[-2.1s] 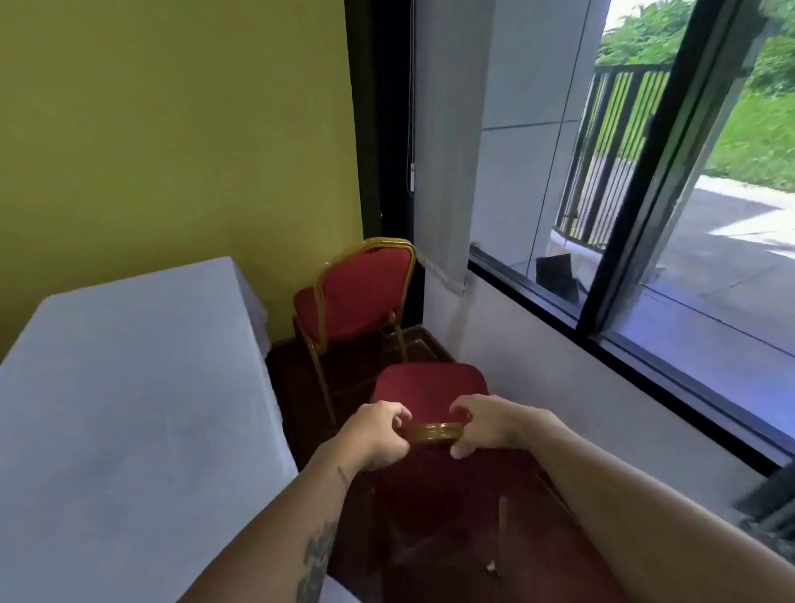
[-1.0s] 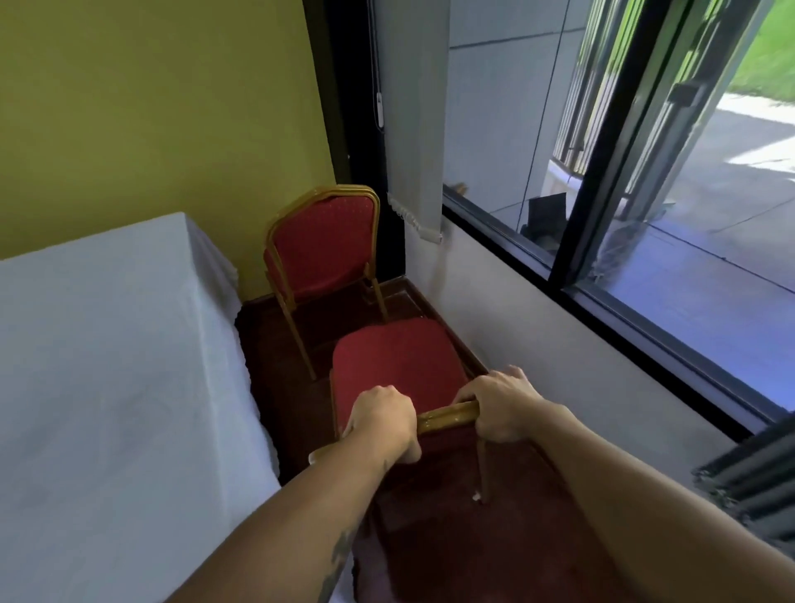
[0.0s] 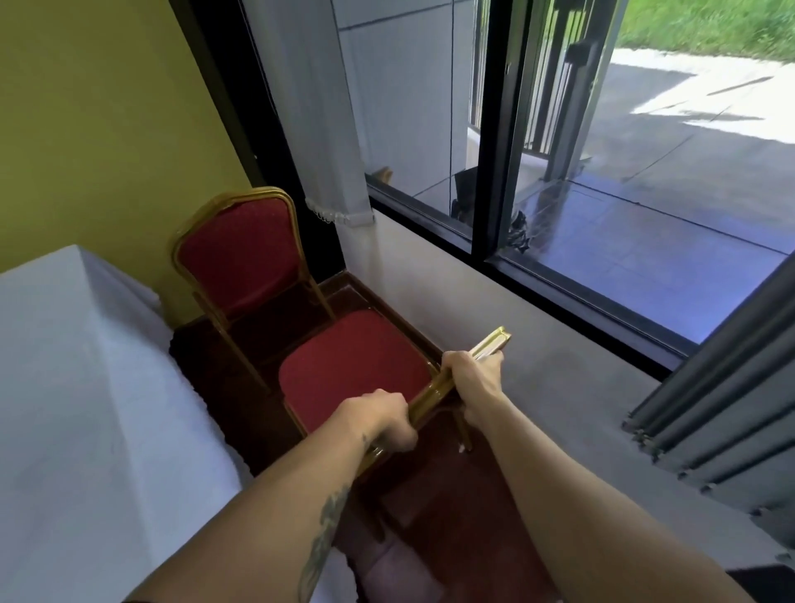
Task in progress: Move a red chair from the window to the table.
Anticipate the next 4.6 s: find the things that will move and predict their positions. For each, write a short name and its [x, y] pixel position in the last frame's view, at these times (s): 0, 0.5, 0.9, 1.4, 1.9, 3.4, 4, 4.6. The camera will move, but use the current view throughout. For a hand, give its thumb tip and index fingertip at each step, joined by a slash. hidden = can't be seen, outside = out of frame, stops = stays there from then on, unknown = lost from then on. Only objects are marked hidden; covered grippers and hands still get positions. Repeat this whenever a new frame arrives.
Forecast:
red padded chair with gold frame: [373, 392] [357, 390] [337, 396] [325, 392] [302, 420] [232, 427] [206, 439] [197, 438]
left hand: [410, 440]/[402, 434] [436, 423]/[417, 415] [418, 386]/[401, 383] [411, 340]/[397, 347] [388, 326]/[370, 337] [299, 329]/[270, 329] [247, 363]/[214, 360] [245, 368]/[220, 379]
right hand: [440, 366]/[478, 351] [440, 344]/[461, 329] [412, 321]/[419, 312] [392, 291]/[394, 283] [353, 286]/[347, 288] [239, 276]/[233, 282] [188, 303]/[190, 298] [163, 301]/[189, 306]

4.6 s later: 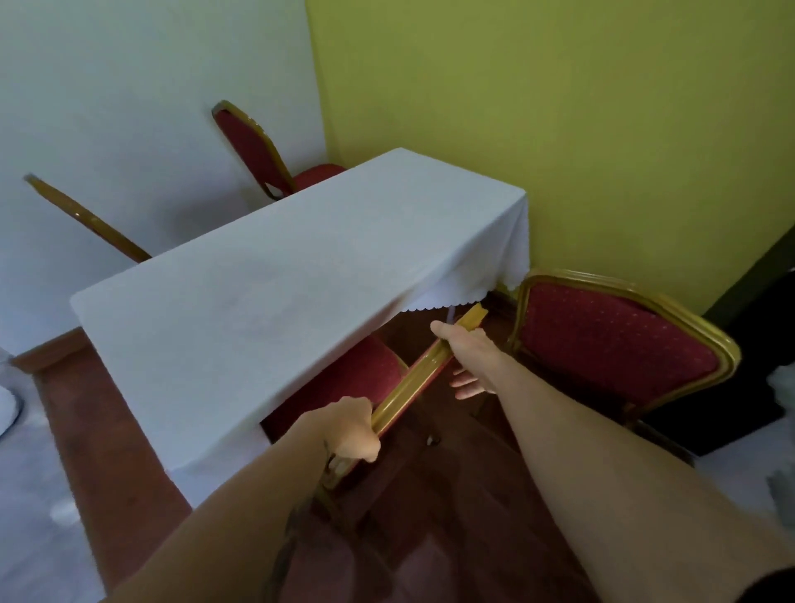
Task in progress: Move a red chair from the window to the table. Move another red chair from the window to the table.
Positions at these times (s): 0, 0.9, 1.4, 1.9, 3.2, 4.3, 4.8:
red padded chair with gold frame: [379, 388] hidden hidden [353, 401] stops
red padded chair with gold frame: [615, 348] [611, 337] [608, 341] [596, 342] [571, 347] [535, 309] [520, 284]
left hand: [375, 456]/[370, 424] [638, 302]/[650, 271] [616, 302]/[613, 304] [652, 338]/[632, 332] [610, 379]/[605, 378] [620, 326]/[602, 318] [572, 303]/[565, 299]
right hand: [431, 325]/[454, 342] [710, 352]/[738, 316] [692, 344]/[673, 327] [722, 364]/[718, 347] [708, 350]/[720, 349] [642, 267]/[648, 267] [601, 246]/[600, 247]

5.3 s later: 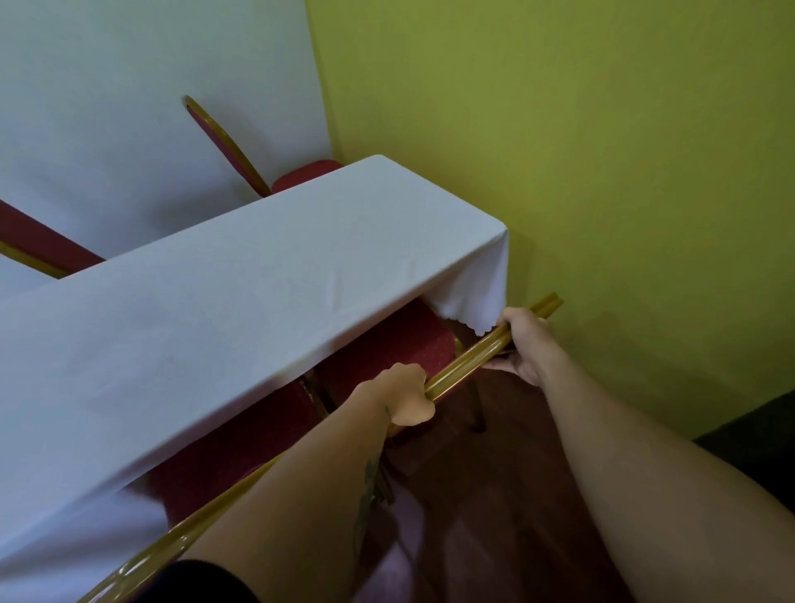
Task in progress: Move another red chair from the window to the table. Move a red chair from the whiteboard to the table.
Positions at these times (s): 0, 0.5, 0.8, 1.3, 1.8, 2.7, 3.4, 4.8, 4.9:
red chair with gold frame and white legs: [43, 245] [43, 245] [43, 245] [43, 245] [43, 245] [43, 245] [26, 236] [65, 244] [64, 245]
left hand: [423, 407]/[426, 397] [426, 391]/[424, 380] [403, 408]/[409, 401] [94, 464]/[131, 427] outside outside outside outside outside
right hand: [496, 327]/[499, 325] [491, 314]/[490, 318] [490, 309]/[526, 295] [246, 380]/[263, 344] outside outside outside outside outside

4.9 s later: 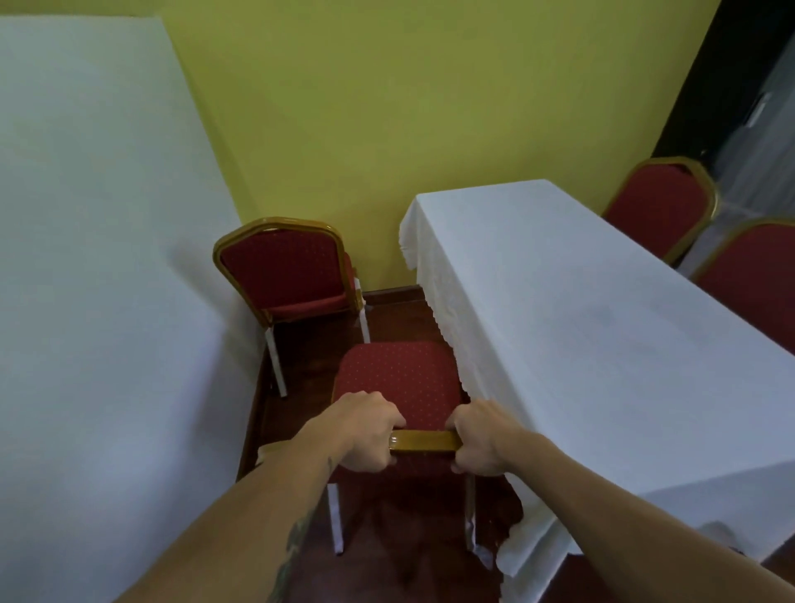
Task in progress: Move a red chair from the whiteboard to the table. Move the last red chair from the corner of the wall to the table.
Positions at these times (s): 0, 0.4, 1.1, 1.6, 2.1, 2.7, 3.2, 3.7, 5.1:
red chair with gold frame and white legs: [397, 423] [403, 406] [392, 392] [397, 410] [409, 410] [414, 399] [418, 381] [421, 397] [390, 381]
left hand: [394, 455]/[392, 447] [377, 430]/[366, 415] [362, 377]/[344, 385] [318, 375]/[294, 370] [330, 355]/[326, 353] [339, 321]/[324, 314] [360, 300]/[339, 288] [296, 252]/[299, 251] [254, 234]/[270, 240]
right hand: [450, 463]/[457, 450] [432, 445]/[436, 435] [406, 429]/[420, 418] [349, 449]/[365, 438] [339, 440]/[358, 426] [340, 405]/[363, 383] [354, 372]/[381, 349] [327, 285]/[344, 264] [297, 235]/[307, 233]

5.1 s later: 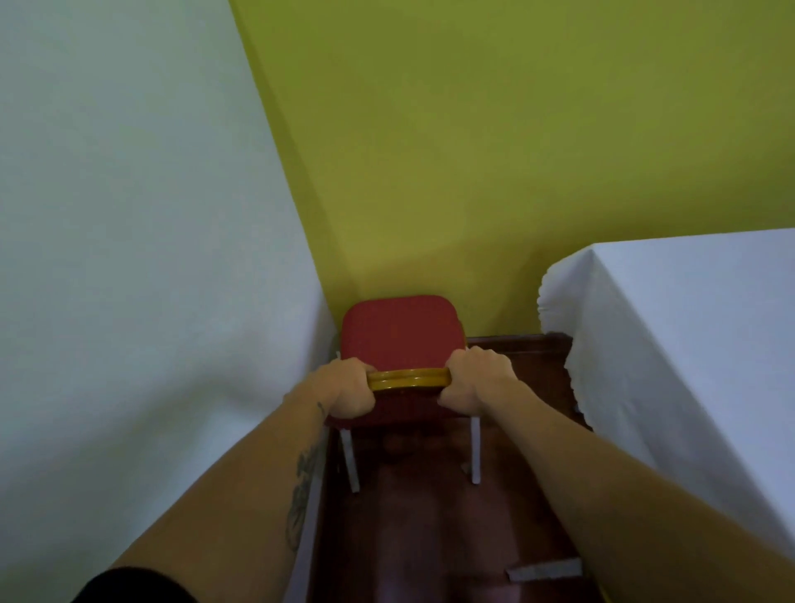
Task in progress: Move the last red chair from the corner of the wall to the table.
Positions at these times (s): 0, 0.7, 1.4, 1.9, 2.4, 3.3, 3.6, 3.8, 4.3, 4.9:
red chair with gold frame and white legs: [400, 370] [442, 414] [453, 407] [471, 415] [483, 402] [487, 399] [520, 395] [545, 385] [555, 397] [563, 399]
left hand: [363, 401]/[386, 395] [326, 428]/[341, 419] [388, 398]/[326, 381] [390, 389]/[363, 364] [401, 336]/[389, 311] [409, 323]/[401, 297] [460, 329]/[433, 292] [512, 332]/[470, 293] [543, 368]/[528, 373] [564, 412]/[556, 419]
right hand: [442, 396]/[455, 383] [411, 496]/[429, 477] [427, 482]/[433, 464] [401, 473]/[418, 449] [383, 410]/[419, 376] [381, 390]/[418, 367] [434, 403]/[463, 376] [494, 404]/[518, 376] [533, 478]/[555, 458] [588, 511]/[600, 504]

